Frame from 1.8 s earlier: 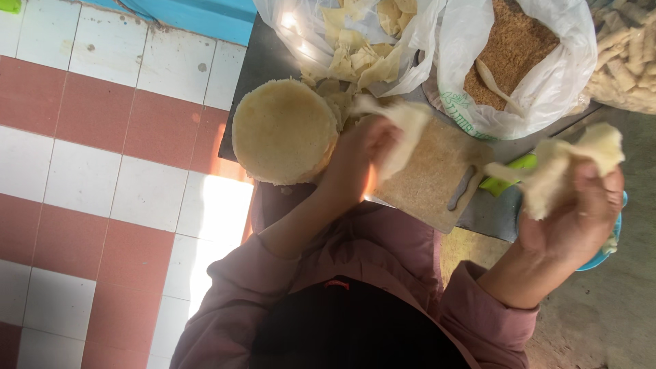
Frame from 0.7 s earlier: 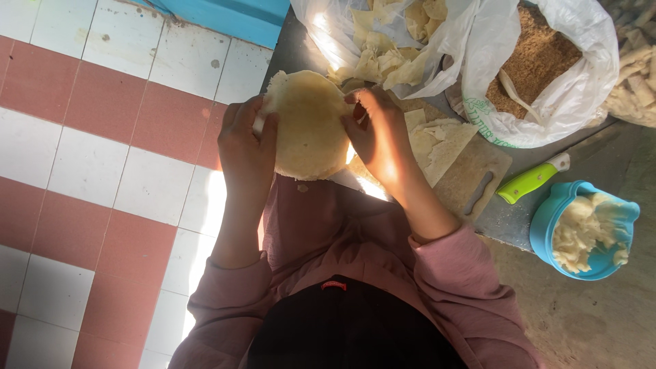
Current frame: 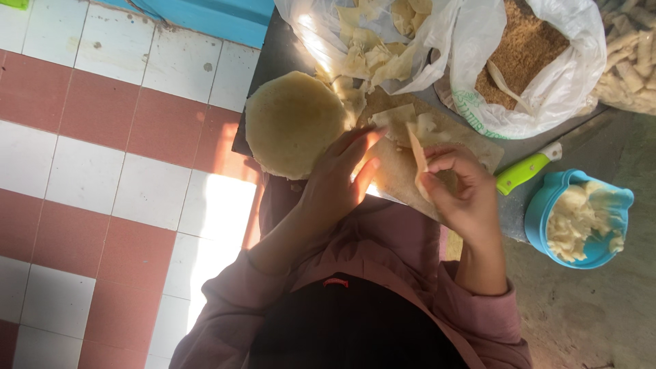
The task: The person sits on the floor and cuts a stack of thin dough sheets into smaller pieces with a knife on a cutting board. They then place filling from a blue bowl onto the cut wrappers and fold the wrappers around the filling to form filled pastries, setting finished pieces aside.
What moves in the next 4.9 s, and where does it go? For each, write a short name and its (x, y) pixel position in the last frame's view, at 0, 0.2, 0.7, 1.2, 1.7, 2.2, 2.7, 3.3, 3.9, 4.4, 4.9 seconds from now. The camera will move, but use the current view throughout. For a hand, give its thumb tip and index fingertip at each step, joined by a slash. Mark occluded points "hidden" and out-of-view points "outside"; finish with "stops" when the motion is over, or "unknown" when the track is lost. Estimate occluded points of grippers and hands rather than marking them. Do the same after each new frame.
stack of thin dough sheets: (295, 125) (295, 125) (295, 125) (295, 125) (299, 126) (303, 123) (305, 125) (263, 133) (392, 162) (407, 143) (408, 140)
torn piece of dough sheet: (418, 159) (410, 189) (330, 81) (291, 149) hidden hidden hidden hidden hidden hidden hidden
left hand: (378, 160)/(383, 129) (397, 180)/(409, 153) (289, 80)/(296, 68) (262, 158)/(273, 146) (289, 126)/(257, 106) (297, 124)/(267, 85) (297, 120)/(279, 90) (256, 125)/(268, 68) (369, 154)/(379, 108) (387, 101)/(378, 71) (384, 109)/(374, 60)
right hand: (424, 179)/(429, 175) (449, 177)/(449, 164) (373, 109)/(365, 95) (330, 174)/(314, 158) (394, 125)/(401, 124) (394, 121)/(398, 114) (354, 135)/(358, 118) (394, 105)/(396, 106) (451, 137)/(402, 130) (473, 140)/(496, 125) (493, 172)/(569, 147)

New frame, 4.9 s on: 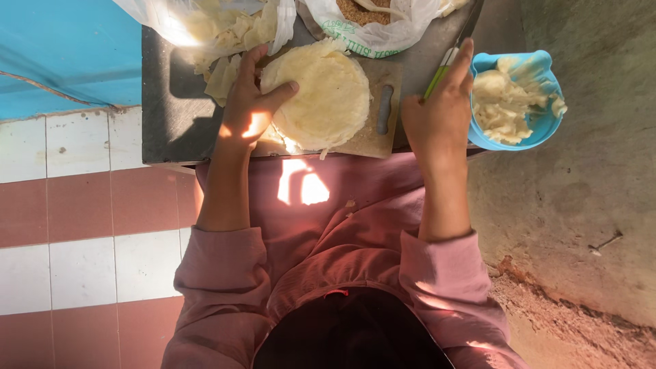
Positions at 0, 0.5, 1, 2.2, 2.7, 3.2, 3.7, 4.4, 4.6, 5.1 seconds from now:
green-handled knife: (452, 55) (476, 64) (347, 110) (332, 112) (326, 128) (329, 105) (317, 83) (316, 86) (334, 114) (332, 117)
stack of thin dough sheets: (317, 96) (322, 92) (321, 91) (321, 96) (324, 102) (321, 103) (326, 96) (327, 97) (329, 98) (332, 94)
left hand: (292, 82)/(267, 44) (296, 88)/(263, 46) (285, 81)/(255, 47) (261, 38)/(266, 25) (295, 106)/(284, 74) (309, 105)/(293, 72) (316, 99)/(296, 68) stops
right hand: (422, 99)/(473, 41) (519, 115)/(577, 57) (367, 159)/(379, 148) (363, 181)/(348, 123) (351, 204)/(336, 148) (349, 159)/(346, 115) (337, 134)/(331, 87) (338, 133)/(330, 90) (357, 160)/(349, 119) (348, 166)/(346, 119)

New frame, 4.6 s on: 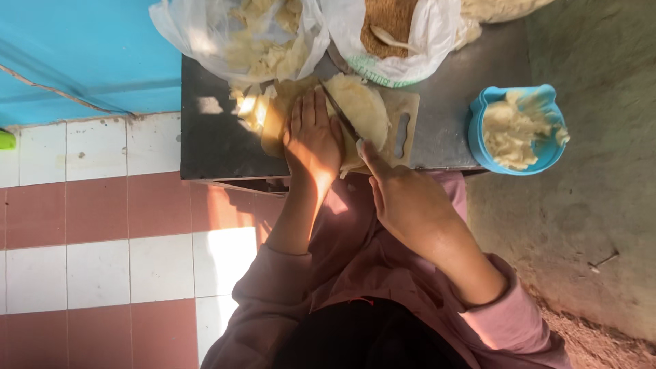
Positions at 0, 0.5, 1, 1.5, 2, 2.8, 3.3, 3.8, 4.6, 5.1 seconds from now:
green-handled knife: (357, 140) (354, 141) (349, 130) (354, 146) (369, 179) (369, 191) (367, 193) (360, 164) (354, 147) (347, 129)
left hand: (334, 119)/(317, 90) (334, 118)/(319, 89) (338, 135)/(323, 104) (337, 137)/(325, 103) (338, 150)/(328, 116) (341, 149)/(324, 115) (338, 147)/(321, 113) (313, 126)/(310, 119) (330, 117)/(314, 88) (330, 111)/(315, 84)
right hand: (374, 179)/(367, 141) (366, 184)/(364, 142) (359, 173)/(358, 132) (364, 193)/(366, 151) (383, 228)/(391, 190) (373, 220)/(389, 220) (370, 218)/(386, 223) (364, 188)/(379, 183) (361, 165)/(377, 167) (361, 154)/(369, 149)

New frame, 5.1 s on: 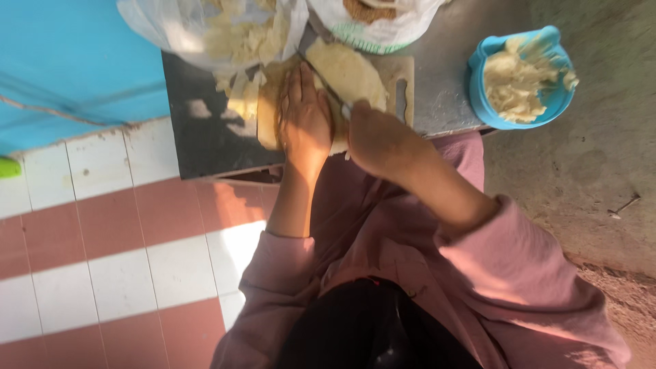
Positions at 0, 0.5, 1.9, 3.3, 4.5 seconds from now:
green-handled knife: (342, 106) (364, 133) (364, 153) (341, 105) (363, 150)
left hand: (323, 90)/(303, 63) (323, 91)/(305, 63) (333, 118)/(314, 84) (336, 114)/(316, 80) (316, 117)/(306, 99)
right hand: (361, 130)/(368, 124) (375, 157)/(393, 153) (366, 177)/(380, 175) (351, 126)/(363, 124) (371, 175)/(387, 175)

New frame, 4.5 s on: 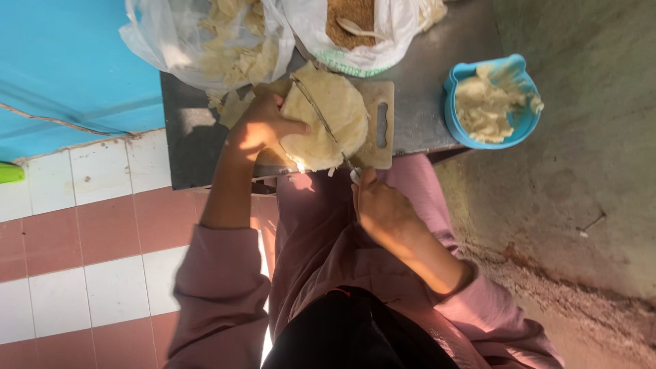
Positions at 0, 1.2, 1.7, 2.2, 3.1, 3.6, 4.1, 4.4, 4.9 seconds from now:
green-handled knife: (348, 164) (318, 136) (343, 158) (351, 169) (458, 187) (459, 188) (455, 179) (395, 155) (396, 145)
stack of thin dough sheets: (323, 118) (315, 116) (332, 103) (332, 103) (335, 113) (335, 123) (336, 125) (335, 123) (335, 113)
half-round stack of dough sheets: hidden hidden (250, 119) (219, 35) (217, 30) stops
left hand: (305, 132)/(297, 115) (287, 123)/(289, 113) (237, 97)/(244, 93) (201, 30)/(155, 4) (344, 136)/(348, 123) (328, 113)/(320, 81) (325, 119)/(318, 94) (318, 114)/(315, 86) (325, 110)/(328, 83)
right hand: (356, 189)/(371, 188) (324, 159)/(332, 157) (351, 177)/(366, 174) (358, 188)/(375, 185) (460, 215)/(469, 227) (461, 214)/(468, 226) (458, 206)/(457, 215) (379, 184)/(394, 180) (379, 170)/(394, 170)

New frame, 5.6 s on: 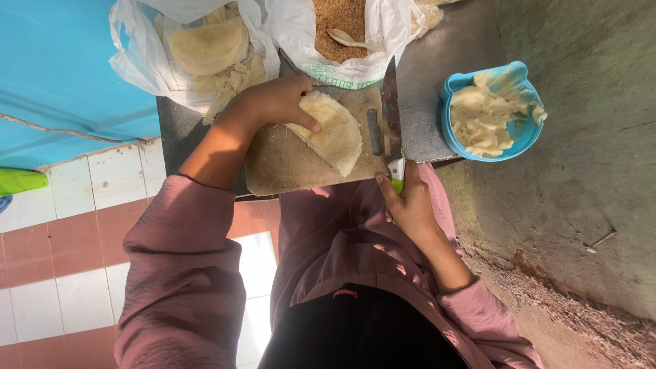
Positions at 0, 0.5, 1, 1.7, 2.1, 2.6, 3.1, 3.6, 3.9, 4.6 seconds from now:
green-handled knife: (395, 151) (393, 148) (391, 146) (394, 145) (395, 146) (314, 161) (316, 163) (300, 144) (311, 152) (318, 160)
stack of thin dough sheets: (331, 131) (331, 129) (329, 129) (327, 130) (314, 115) (289, 138) (293, 134) (301, 127) (300, 126) (293, 119)
left hand: (319, 134)/(312, 90) (321, 132)/(311, 94) (322, 133)/(312, 85) (315, 133)/(304, 113) (306, 122)/(309, 101) (264, 154)/(243, 166) (294, 145)/(274, 116) (307, 159)/(285, 127) (303, 149)/(283, 122) (295, 151)/(276, 124)
right hand: (379, 178)/(393, 175) (377, 173)/(393, 173) (377, 173)/(392, 171) (375, 170)/(389, 170) (378, 171)/(392, 165) (321, 184)/(337, 180) (321, 185)/(337, 184) (309, 168)/(326, 163) (315, 173)/(328, 167) (322, 174)/(333, 165)

